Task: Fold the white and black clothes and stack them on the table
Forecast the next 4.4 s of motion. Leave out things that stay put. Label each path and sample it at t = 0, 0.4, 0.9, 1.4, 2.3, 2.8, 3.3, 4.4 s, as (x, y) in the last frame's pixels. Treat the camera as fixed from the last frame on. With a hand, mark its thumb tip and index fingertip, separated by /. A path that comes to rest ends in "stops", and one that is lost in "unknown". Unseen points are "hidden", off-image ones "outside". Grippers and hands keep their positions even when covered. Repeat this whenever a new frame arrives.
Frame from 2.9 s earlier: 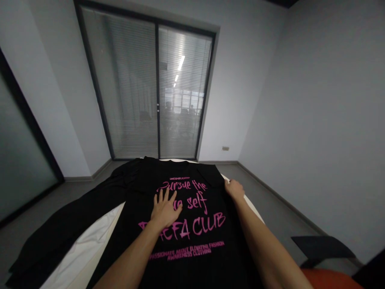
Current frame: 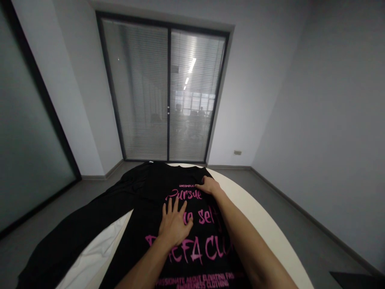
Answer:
black T-shirt with pink lettering: (192, 225) (192, 225) (191, 227) (191, 227) (190, 226) (190, 227) (191, 229) (192, 236)
left hand: (192, 217)/(186, 201) (191, 218)/(186, 202) (192, 218)/(186, 202) (191, 218)/(186, 202) (192, 217)/(186, 201) (192, 217)/(186, 201) (192, 218)/(186, 203) (208, 246)/(213, 244)
right hand: (196, 185)/(203, 181) (203, 177)/(204, 180) (196, 195)/(203, 193) (198, 189)/(202, 192) (192, 180)/(199, 170) (192, 188)/(199, 184) (200, 214)/(205, 215) (208, 226)/(206, 220)

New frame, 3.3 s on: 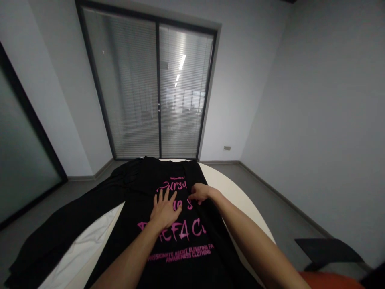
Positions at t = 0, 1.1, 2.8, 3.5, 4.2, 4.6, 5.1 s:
black T-shirt with pink lettering: (180, 214) (180, 218) (170, 218) (169, 218) (175, 218) (182, 219) (181, 220)
left hand: (181, 204)/(176, 191) (194, 224)/(198, 222) unknown
right hand: (188, 200)/(193, 201) (195, 208)/(193, 204) (187, 208)/(185, 195) (186, 212)/(184, 195) (186, 213)/(186, 195) unknown

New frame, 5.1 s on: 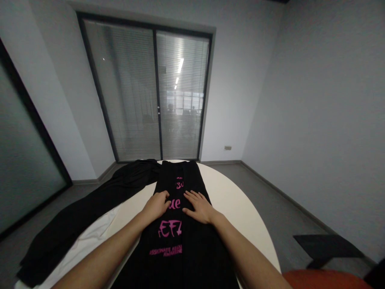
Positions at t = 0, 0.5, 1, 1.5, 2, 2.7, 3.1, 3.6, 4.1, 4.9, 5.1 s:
left hand: (169, 201)/(169, 198) (172, 235)/(170, 216) (164, 251)/(177, 228) (163, 277)/(163, 262) (173, 286)/(190, 271) (183, 288)/(190, 274) (168, 211)/(171, 203) (168, 214)/(172, 201) (169, 213)/(173, 202) (168, 212)/(172, 204) (166, 208)/(171, 202)

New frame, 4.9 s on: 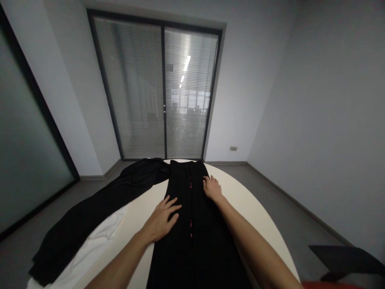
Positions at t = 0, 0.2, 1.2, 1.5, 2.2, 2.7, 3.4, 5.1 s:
black T-shirt with pink lettering: (191, 219) (191, 219) (196, 223) stops
left hand: (177, 214)/(181, 206) (175, 210)/(179, 203) (177, 212)/(180, 205) (184, 235)/(187, 213) outside outside outside unknown
right hand: (204, 181)/(204, 178) (209, 183)/(206, 179) (195, 208)/(199, 208) (191, 225)/(194, 220) (202, 230)/(197, 225) (204, 230)/(197, 221) (199, 229)/(198, 224) (220, 202)/(218, 192)

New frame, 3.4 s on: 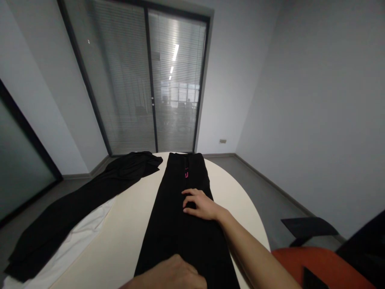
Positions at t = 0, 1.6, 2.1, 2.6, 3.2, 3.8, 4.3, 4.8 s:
right hand: (185, 212)/(184, 209) (206, 189)/(205, 180) (211, 188)/(205, 179) (195, 193)/(196, 183) (195, 193)/(195, 185) (188, 183)/(189, 185) (186, 181)/(188, 183) (182, 191)/(182, 180)

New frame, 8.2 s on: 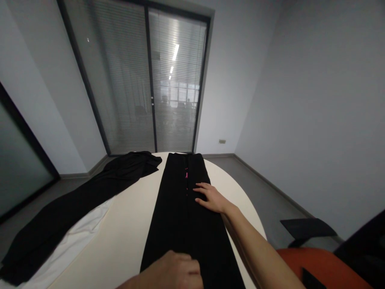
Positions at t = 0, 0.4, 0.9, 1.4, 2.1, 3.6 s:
black T-shirt with pink lettering: (186, 211) (185, 210) (186, 207) (186, 204) (187, 195) (187, 195)
left hand: outside (189, 220)/(186, 230) (189, 213)/(188, 226) (176, 206)/(179, 202) (166, 204)/(166, 194) (162, 212)/(156, 205)
right hand: (196, 200)/(193, 191) (203, 193)/(186, 204) (188, 229)/(182, 217) (191, 217)/(188, 212) (197, 185)/(195, 178) (208, 203)/(206, 189)

